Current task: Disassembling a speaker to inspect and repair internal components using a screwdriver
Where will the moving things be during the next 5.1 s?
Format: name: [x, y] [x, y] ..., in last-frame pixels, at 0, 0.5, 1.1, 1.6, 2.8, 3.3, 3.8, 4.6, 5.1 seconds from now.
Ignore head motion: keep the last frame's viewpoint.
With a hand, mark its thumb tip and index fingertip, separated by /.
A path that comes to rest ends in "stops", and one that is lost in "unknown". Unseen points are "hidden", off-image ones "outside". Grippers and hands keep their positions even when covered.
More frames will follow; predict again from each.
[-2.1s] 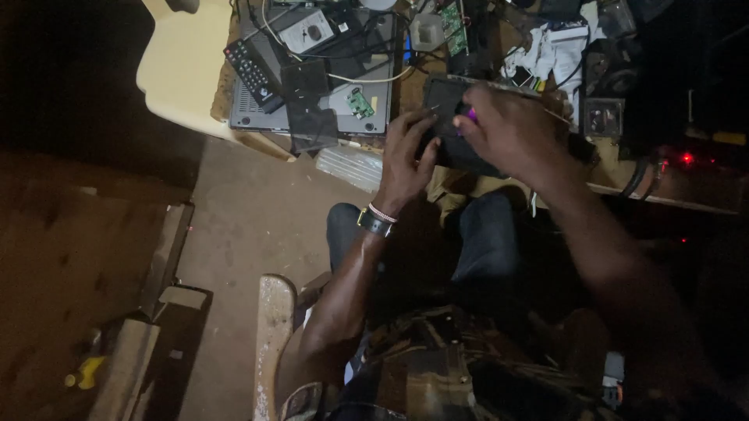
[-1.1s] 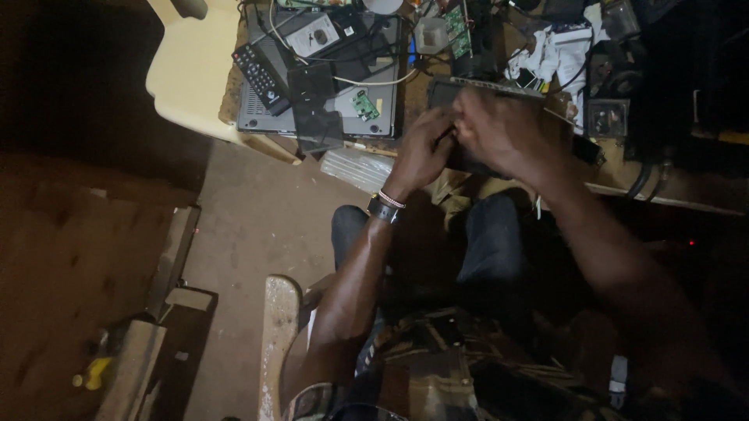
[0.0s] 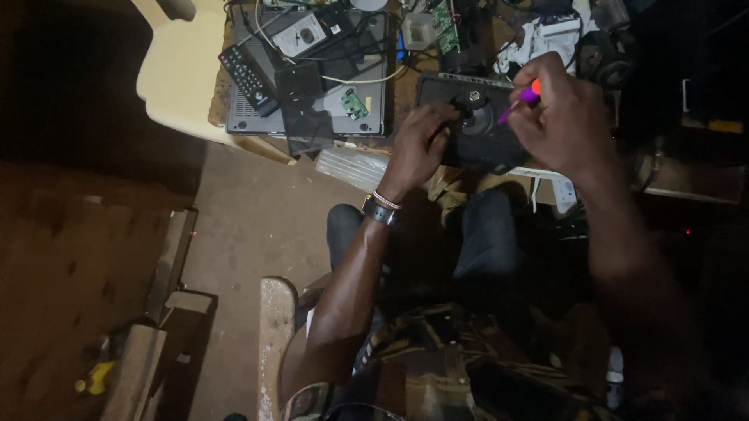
purple screwdriver with orange cap: [518, 103] [494, 115] [494, 115] [493, 118] hidden [474, 37] [446, 40] [422, 58] hidden
left hand: [444, 132]/[457, 115] [452, 129]/[462, 116] [470, 139]/[486, 117] [476, 134]/[485, 118] [475, 136]/[485, 129] [425, 98]/[422, 81] [422, 100]/[414, 80] [423, 103]/[419, 78] [419, 69]/[420, 50]
right hand: [521, 103]/[521, 84] [489, 124]/[494, 108] [490, 120]/[500, 108] [493, 131]/[488, 118] [453, 55]/[466, 47] [472, 30]/[478, 14] [442, 41]/[444, 22] [422, 61]/[415, 40] [417, 65]/[412, 44]

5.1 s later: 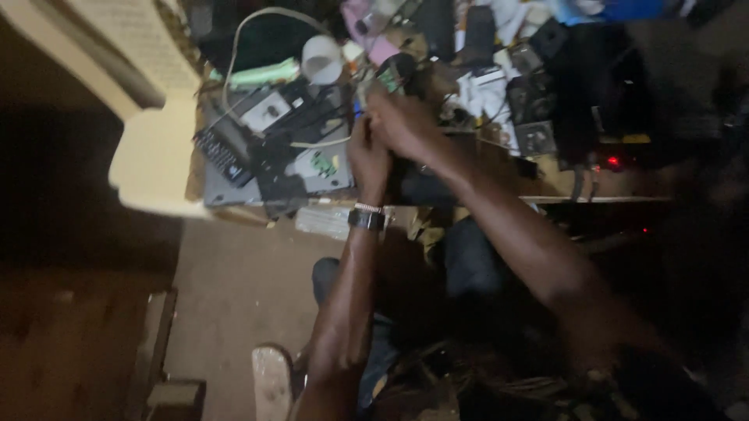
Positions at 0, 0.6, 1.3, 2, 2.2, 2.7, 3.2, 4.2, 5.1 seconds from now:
left hand: [376, 126]/[375, 111] [378, 136]/[376, 127] [372, 139]/[371, 127] [372, 136]/[374, 122] [373, 136]/[377, 118] [376, 138]/[375, 119] [374, 134]/[376, 125] [372, 134]/[377, 122] [378, 136]/[378, 131]
right hand: [374, 123]/[367, 107] [364, 114]/[365, 101] [360, 113]/[356, 87] [358, 117]/[355, 95] [361, 116]/[352, 92] [364, 115]/[361, 101] [369, 120]/[367, 110] [356, 109]/[364, 99] [361, 106]/[360, 90]

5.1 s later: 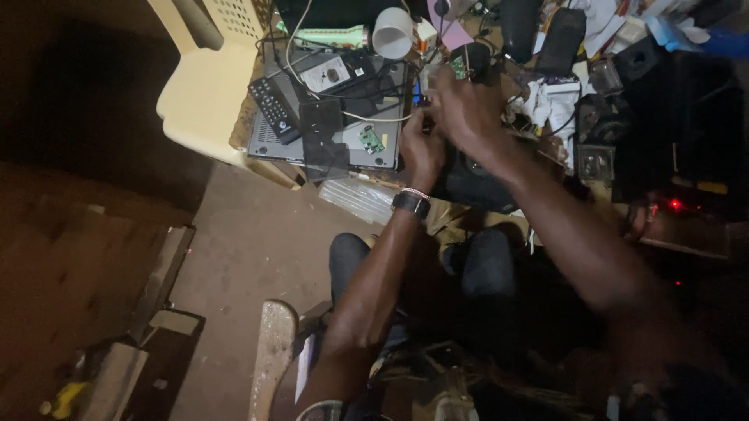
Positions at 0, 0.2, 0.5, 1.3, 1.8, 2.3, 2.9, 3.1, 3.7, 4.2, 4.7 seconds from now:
purple screwdriver with orange cap: hidden [444, 102] [443, 105] [446, 104] [451, 101] [475, 78] [442, 103] [447, 99] [450, 101] [463, 87] [480, 78]
left hand: [439, 125]/[440, 120] [443, 122]/[437, 101] [432, 136]/[432, 109] [436, 133]/[434, 120] [436, 133]/[435, 118] [435, 134]/[432, 119] [440, 128]/[442, 112] stops
right hand: [432, 91]/[436, 74] [440, 111]/[439, 97] [440, 116]/[435, 99] [432, 104]/[444, 79] [446, 117]/[443, 87] [473, 90]/[474, 54] [440, 116]/[438, 92] [436, 103]/[442, 77] [452, 112]/[445, 89] [465, 99]/[464, 68] [482, 85]/[484, 55]

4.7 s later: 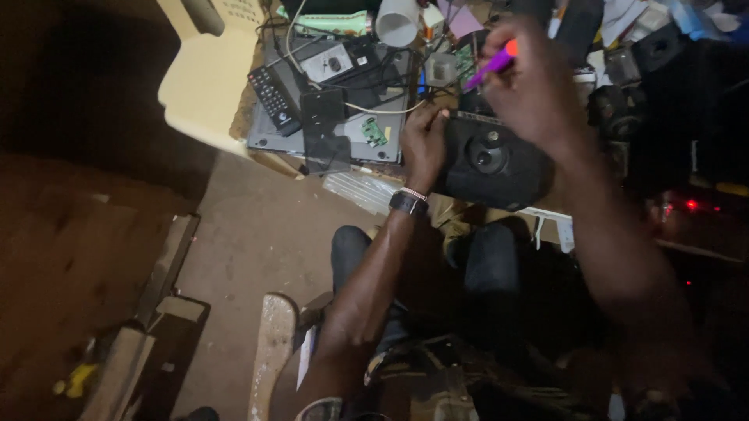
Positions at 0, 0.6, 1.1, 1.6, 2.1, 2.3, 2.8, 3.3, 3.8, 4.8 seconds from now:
black speaker with solar panels: [488, 160] [487, 158] [499, 154] stops
purple screwdriver with orange cap: [487, 70] [523, 119] [592, 110] [573, 106] [530, 112] [534, 104] [540, 104] [616, 108] [568, 125] hidden
left hand: [444, 115]/[447, 106] [313, 112]/[320, 102] [429, 116]/[434, 100] [480, 130]/[488, 120] [489, 130]/[491, 125] [491, 128]/[490, 124] [495, 127]/[489, 126] [499, 128]/[489, 128] [500, 128]/[491, 125] [497, 134]/[492, 126]
right hand: [488, 77]/[491, 45] [522, 118]/[547, 102] [584, 113]/[610, 91] [566, 111]/[584, 83] [528, 99]/[535, 92] [528, 117]/[527, 97] [528, 119]/[531, 98] [611, 110]/[624, 84] [570, 110]/[585, 99] unknown

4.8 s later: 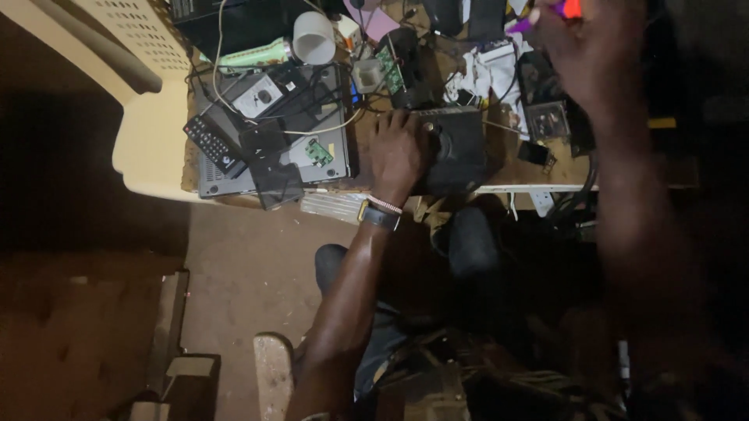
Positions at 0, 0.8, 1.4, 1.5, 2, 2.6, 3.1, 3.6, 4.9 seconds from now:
black speaker with solar panels: [433, 150] [425, 149] [425, 151] [424, 151] [428, 150] [442, 145] [426, 165] [433, 210] [418, 173]
left hand: [425, 128]/[419, 121] [416, 195]/[364, 129] [412, 200]/[369, 136] [413, 200]/[371, 136] [411, 198]/[372, 135] [404, 203]/[382, 151] [344, 162]/[393, 157] [382, 202]/[394, 214] [423, 178]/[389, 155]

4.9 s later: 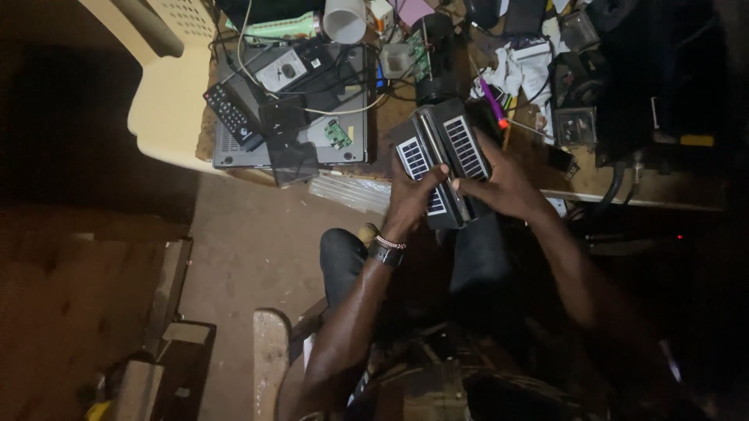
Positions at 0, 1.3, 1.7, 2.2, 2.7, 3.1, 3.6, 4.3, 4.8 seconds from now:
black speaker with solar panels: [442, 164] [434, 165] [438, 166] [438, 158] [449, 160] [447, 162] [447, 162] [458, 137] [460, 132]
purple screwdriver with orange cap: [491, 102] [491, 102] [492, 99] [505, 90] [428, 109] [422, 108] [403, 118] [415, 136] [409, 149]
left hand: [447, 170]/[414, 143] [398, 160]/[403, 161] [394, 166]/[407, 171] [385, 167]/[396, 166] [445, 173]/[413, 167] [437, 165]/[384, 135] [423, 154]/[393, 154] [432, 160]/[401, 167] [421, 163]/[419, 142]
right hand: [449, 185]/[459, 127] [474, 131]/[478, 123] [502, 119]/[511, 115] [516, 108]/[516, 97] [445, 110]/[450, 92] [438, 108]/[442, 86] [411, 117]/[412, 96] [423, 132]/[420, 113] [413, 153]/[416, 139]

